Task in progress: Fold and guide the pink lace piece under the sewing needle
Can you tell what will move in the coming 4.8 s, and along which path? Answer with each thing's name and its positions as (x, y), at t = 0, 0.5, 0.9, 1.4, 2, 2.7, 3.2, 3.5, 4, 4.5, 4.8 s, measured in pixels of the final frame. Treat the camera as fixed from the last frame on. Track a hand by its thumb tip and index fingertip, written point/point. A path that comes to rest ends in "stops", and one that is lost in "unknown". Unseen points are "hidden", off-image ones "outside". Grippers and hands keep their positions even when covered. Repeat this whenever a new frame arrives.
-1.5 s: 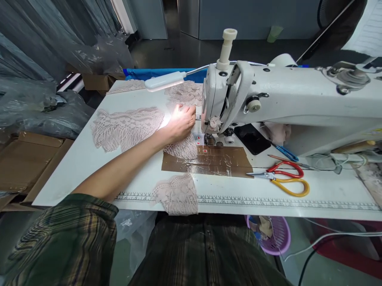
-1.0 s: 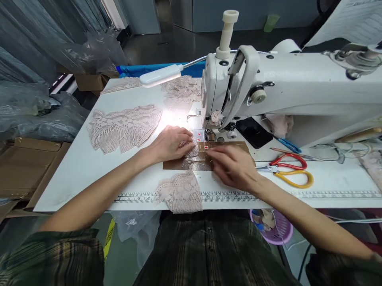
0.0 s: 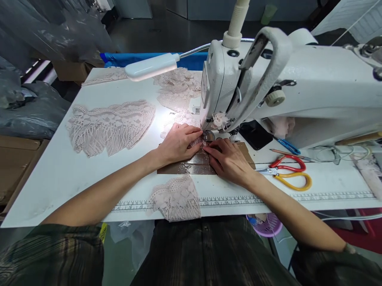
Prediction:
pink lace piece: (177, 199) (177, 199) (177, 199) (177, 199) (182, 201) (182, 172) (182, 174) (181, 168) stops
left hand: (201, 141)/(203, 137) (201, 138)/(199, 137) (195, 140)/(201, 142) (195, 144)/(201, 143) (195, 194)/(185, 188) (202, 162)/(200, 158) (200, 174)/(208, 175) (208, 173)/(205, 164) (200, 155)/(194, 144) (201, 156)/(195, 144) (201, 156)/(197, 146)
right hand: (210, 157)/(203, 149) (211, 153)/(205, 145) (212, 153)/(205, 144) (210, 154)/(205, 143) (220, 158)/(215, 147) (219, 158)/(214, 147) (220, 159)/(214, 148) (220, 160)/(214, 148) (204, 160)/(198, 151) (203, 153)/(202, 153) (203, 152)/(203, 154)

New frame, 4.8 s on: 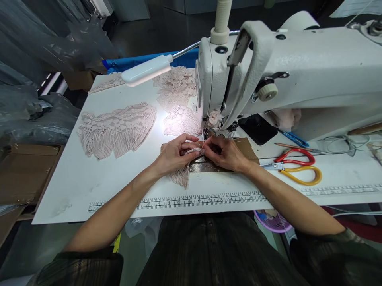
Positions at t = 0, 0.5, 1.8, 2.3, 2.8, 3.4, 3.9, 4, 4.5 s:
left hand: (202, 154)/(198, 144) (202, 155)/(199, 146) (200, 159)/(199, 151) (194, 160)/(196, 161) (196, 168)/(194, 171) (203, 162)/(198, 161) (203, 155)/(198, 154) (203, 157)/(198, 155) (197, 164)/(199, 167)
right hand: (204, 150)/(205, 152) (206, 151)/(206, 151) (206, 155)/(207, 156) (207, 156)/(208, 157) (207, 167)/(206, 171) (200, 168)/(200, 160) (202, 157)/(205, 158) (202, 155)/(204, 156) (203, 157)/(206, 160)

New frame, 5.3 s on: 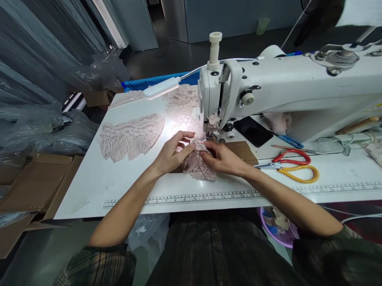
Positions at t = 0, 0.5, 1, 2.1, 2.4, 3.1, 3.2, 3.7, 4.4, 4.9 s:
pink lace piece: (198, 160) (197, 166) (200, 166) (202, 168) (202, 168) (202, 168) (203, 168) (206, 166) (189, 178) (189, 170)
left hand: (197, 145)/(196, 140) (201, 148)/(195, 152) (201, 148)/(194, 145) (203, 154)/(197, 143) (203, 154)/(199, 152) (198, 155)/(198, 156) (199, 155)/(197, 156) (206, 157)/(199, 150) (193, 169)/(193, 168) (202, 164)/(195, 160)
right hand: (199, 156)/(201, 157) (199, 158)/(204, 163) (203, 146)/(210, 157) (206, 143)/(206, 150) (208, 143)/(204, 149) (204, 154)/(202, 155) (204, 152)/(204, 154) (207, 148)/(210, 149) (207, 197)/(210, 188) (222, 171)/(225, 167)

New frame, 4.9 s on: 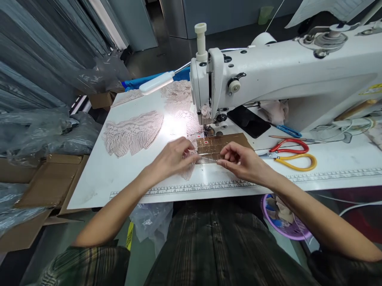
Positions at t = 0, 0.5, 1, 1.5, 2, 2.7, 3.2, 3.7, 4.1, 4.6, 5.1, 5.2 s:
pink lace piece: (186, 161) (196, 169) (197, 164) (197, 161) (196, 162) (197, 160) (197, 164) (178, 175) (192, 179) (186, 172) (190, 165) (190, 165)
left hand: (199, 155)/(192, 152) (191, 155)/(191, 154) (200, 148)/(194, 151) (202, 150)/(198, 149) (199, 148)/(198, 148) (197, 152)/(195, 155) (204, 153)/(200, 153) (186, 166)/(189, 168) (194, 169)/(195, 171) (190, 165)/(191, 151) (189, 147)/(187, 149) (193, 145)/(191, 147)

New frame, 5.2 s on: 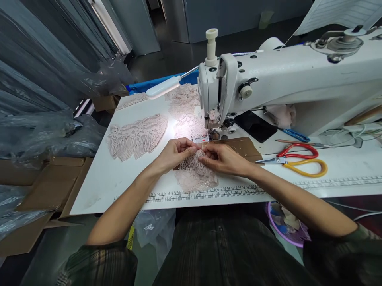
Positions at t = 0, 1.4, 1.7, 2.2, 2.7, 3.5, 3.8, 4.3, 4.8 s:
pink lace piece: (196, 170) (198, 167) (198, 167) (201, 169) (193, 169) (191, 161) stops
left hand: (200, 149)/(198, 151) (200, 144)/(191, 140) (205, 153)/(197, 141) (205, 154)/(204, 146) (197, 149)/(195, 141) (197, 146)/(190, 136) (197, 145)/(191, 138) (200, 146)/(193, 137) (202, 145)/(199, 151)
right hand: (201, 161)/(207, 162) (203, 155)/(210, 159) (205, 150)/(210, 156) (210, 138)/(211, 147) (203, 179)/(205, 185) (195, 151)/(196, 150) (196, 151)/(198, 153) (197, 152)/(198, 155) (198, 157)/(202, 156)

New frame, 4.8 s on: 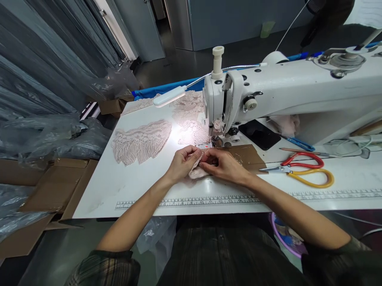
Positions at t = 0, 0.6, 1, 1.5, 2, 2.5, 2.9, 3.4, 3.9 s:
pink lace piece: (196, 166) (197, 176) (196, 177) (196, 178) (201, 176) (198, 172) (198, 172) (202, 176) (173, 139)
left hand: (206, 152)/(203, 157) (208, 161)/(208, 165) (204, 162)/(205, 167) (205, 163)/(206, 166) (205, 162)/(204, 167) (209, 163)/(206, 151) (208, 162)/(207, 154) (213, 175)/(211, 157) (180, 129)/(168, 132)
right hand: (202, 164)/(206, 163) (210, 160)/(210, 162) (213, 158)/(214, 160) (210, 160)/(213, 161) (207, 166)/(214, 167) (212, 174)/(213, 161) (206, 161)/(210, 165) (220, 156)/(221, 156) (273, 258)/(272, 254)

